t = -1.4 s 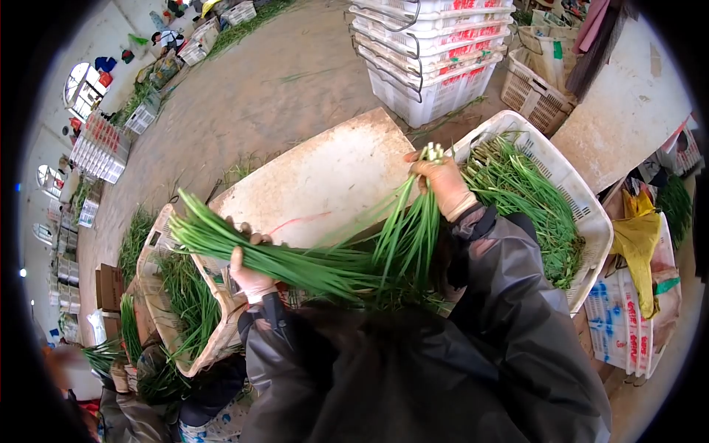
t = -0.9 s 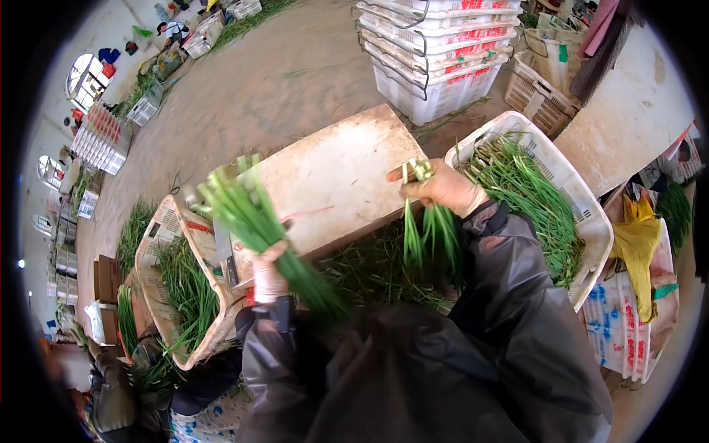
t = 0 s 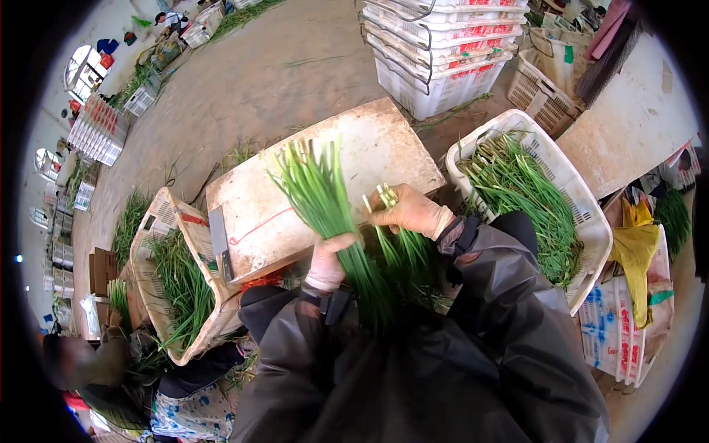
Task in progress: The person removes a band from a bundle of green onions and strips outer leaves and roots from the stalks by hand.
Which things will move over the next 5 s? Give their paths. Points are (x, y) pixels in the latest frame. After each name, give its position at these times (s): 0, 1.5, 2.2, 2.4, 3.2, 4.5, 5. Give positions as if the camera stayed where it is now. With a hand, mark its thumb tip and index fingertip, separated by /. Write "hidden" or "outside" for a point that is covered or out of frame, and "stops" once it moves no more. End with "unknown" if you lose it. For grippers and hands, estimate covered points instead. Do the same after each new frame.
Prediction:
bunch of green onions with loose stalk ends: (338, 229) (341, 237) (280, 233) (303, 233) (351, 233) (353, 234) (343, 235)
bunch of green onions with aligned white ends: (401, 241) (389, 221) (456, 179) (450, 185) (414, 221) (401, 218) (399, 223)
left hand: (354, 237)/(349, 206) (353, 266)/(357, 228) (292, 240)/(287, 215) (311, 245)/(314, 214) (356, 253)/(369, 229) (364, 264)/(375, 238) (352, 253)/(359, 229)
right hand: (369, 220)/(370, 215) (374, 173)/(373, 171) (450, 132)/(450, 131) (458, 131)/(456, 134) (377, 198)/(384, 197) (376, 178)/(377, 175) (383, 183)/(384, 181)

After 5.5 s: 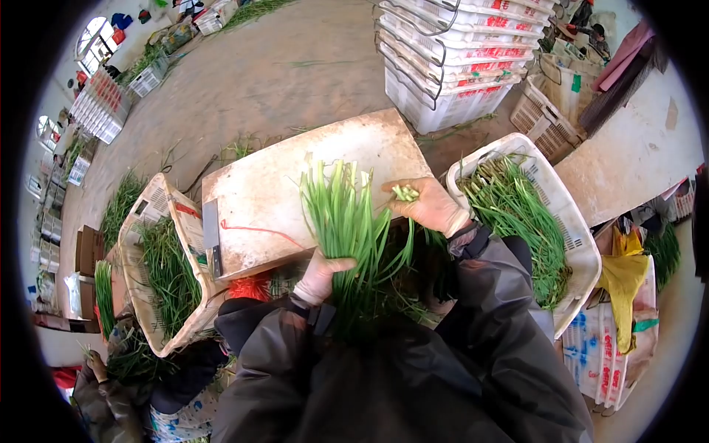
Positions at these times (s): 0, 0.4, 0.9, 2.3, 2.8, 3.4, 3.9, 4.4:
bunch of green onions with loose stalk ends: (346, 238) (344, 246) (330, 248) (332, 244) (322, 243) (328, 245) (321, 245) (337, 247)
bunch of green onions with aligned white ends: (419, 235) (412, 228) (398, 242) (400, 240) (428, 220) (407, 248) (434, 237) (393, 239)
left hand: (354, 264)/(356, 236) (348, 274)/(354, 249) (337, 273)/(342, 244) (341, 259)/(348, 248) (322, 249)/(335, 235) (334, 264)/(347, 243) (325, 257)/(340, 242) (343, 263)/(360, 249)
right hand: (391, 203)/(388, 196) (405, 192)/(409, 183) (377, 202)/(377, 196) (383, 198)/(384, 188) (427, 164)/(434, 160) (369, 223)/(365, 205) (418, 201)/(423, 195) (367, 205)/(365, 196)

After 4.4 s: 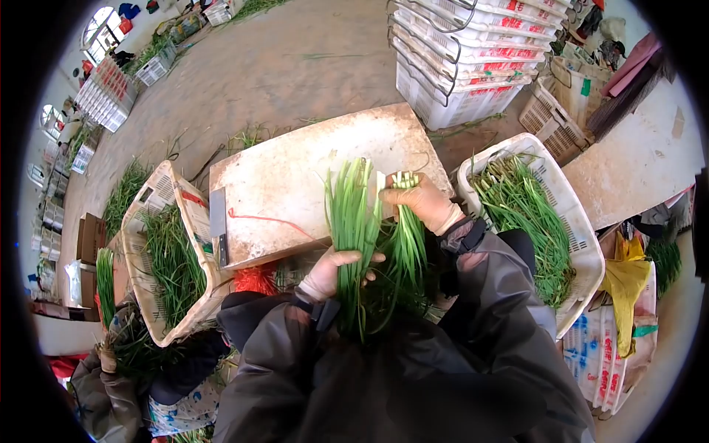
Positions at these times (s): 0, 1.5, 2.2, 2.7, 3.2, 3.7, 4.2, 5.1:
bunch of green onions with loose stalk ends: (351, 237) (356, 231) (324, 233) (349, 233) (345, 233) (341, 231) (307, 222) (356, 231)
bunch of green onions with aligned white ends: (409, 230) (406, 246) (443, 241) (403, 229) (436, 240) (414, 226) (444, 201) (410, 225)
left hand: (357, 254)/(373, 240) (353, 247)/(385, 237) (329, 241)/(339, 239) (358, 253)/(363, 246) (356, 254)/(360, 243) (353, 246)/(361, 234) (321, 227)/(324, 223) (357, 233)/(378, 234)
right hand: (383, 196)/(382, 187) (371, 219)/(370, 216) (419, 212)/(421, 201) (385, 188)/(386, 182) (402, 209)/(398, 201) (406, 179)/(406, 178) (457, 154)/(460, 150) (407, 186)/(404, 178)

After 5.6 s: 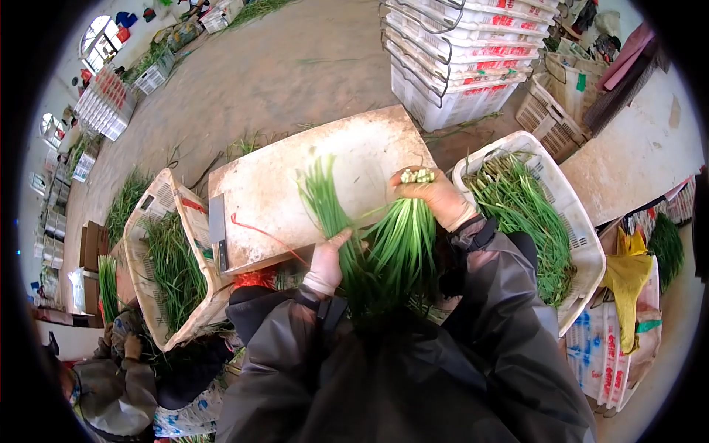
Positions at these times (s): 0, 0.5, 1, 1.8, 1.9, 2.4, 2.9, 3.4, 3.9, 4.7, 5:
bunch of green onions with loose stalk ends: (336, 227) (340, 221) (368, 218) (325, 216) (338, 223) (369, 236) (360, 236) (365, 237) (366, 244) (351, 244) (349, 243)
bunch of green onions with aligned white ends: (405, 227) (411, 234) (409, 244) (428, 235) (434, 231) (418, 235) (408, 231) (411, 234) (407, 239) (402, 248) (400, 253)
left hand: (346, 231)/(354, 227) (356, 231)/(360, 228) (388, 241)/(384, 225) (347, 230)/(347, 225) (356, 234)/(360, 230) (378, 248)/(389, 247) (367, 239)/(373, 229) (375, 248)/(380, 239) (379, 249)/(388, 246) (362, 241)/(368, 247) (360, 240)/(367, 243)
right hand: (400, 190)/(394, 182) (398, 206)/(396, 199) (386, 208)/(381, 207) (415, 205)/(415, 198) (419, 202)/(420, 197) (399, 198)/(394, 191) (407, 189)/(403, 184) (402, 194)/(401, 180) (399, 200)/(394, 192) (392, 213)/(388, 206) (388, 218)/(385, 214)

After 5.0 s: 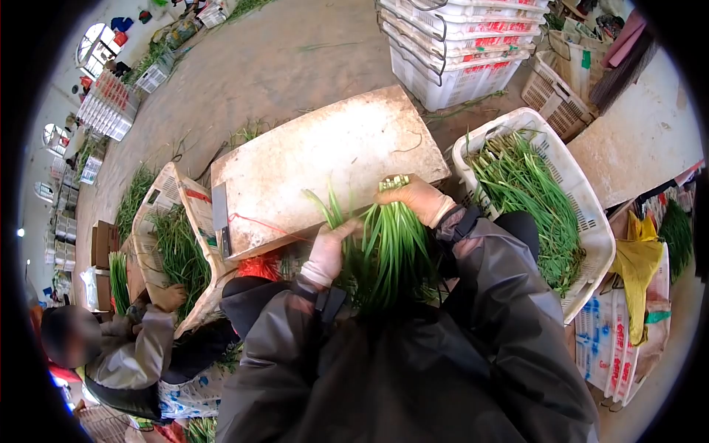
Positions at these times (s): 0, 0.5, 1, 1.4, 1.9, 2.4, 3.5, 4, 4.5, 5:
bunch of green onions with loose stalk ends: (340, 224) (314, 221) (356, 235) (327, 225) (327, 225) (343, 219) hidden hidden hidden hidden
bunch of green onions with aligned white ends: (392, 233) (393, 233) (396, 233) (397, 223) (393, 229) (391, 240) (390, 253) (410, 215) (467, 182) (479, 183)
left hand: (352, 220)/(359, 223) (331, 216)/(335, 220) (373, 242)/(375, 243) (348, 228)/(351, 232) (336, 220)/(348, 221) (355, 227)/(359, 218) (368, 250)/(374, 248) (365, 239)/(364, 236) (373, 253)/(373, 251) (376, 249)/(376, 225)
right hand: (378, 197)/(376, 193) (382, 197)/(379, 193) (378, 197)/(375, 193) (387, 186)/(386, 181) (378, 204)/(380, 199) (373, 218)/(357, 191) (373, 247)/(354, 232) (410, 184)/(402, 172) (483, 135)/(484, 125) (492, 140)/(493, 134)

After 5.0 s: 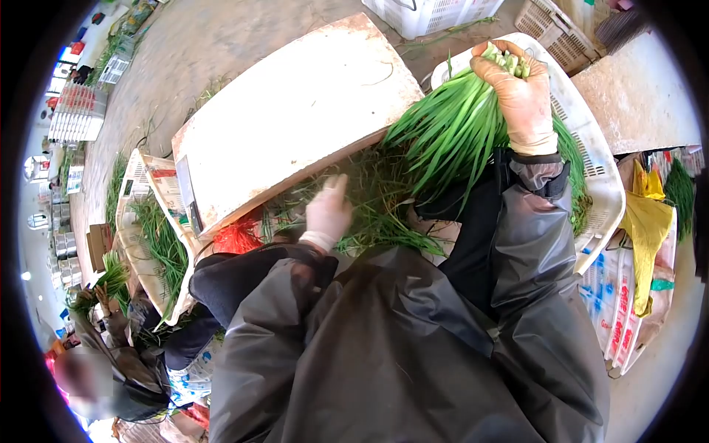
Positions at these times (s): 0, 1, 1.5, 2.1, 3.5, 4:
bunch of green onions with aligned white ends: (460, 120) (447, 129) (359, 216) (344, 233) (381, 149) (375, 144)
single green onion stalk: hidden (337, 197) (330, 212) hidden hidden hidden
left hand: (346, 203)/(343, 175) (344, 194)/(337, 182) (344, 226)/(347, 210) (329, 230)/(340, 206) (263, 231)/(271, 237) (266, 219)/(264, 219)
right hand: (476, 61)/(477, 53) (445, 79)/(446, 68) (328, 197)/(318, 182) (309, 236)/(296, 211) (391, 78)/(383, 54) (383, 86)/(375, 64)

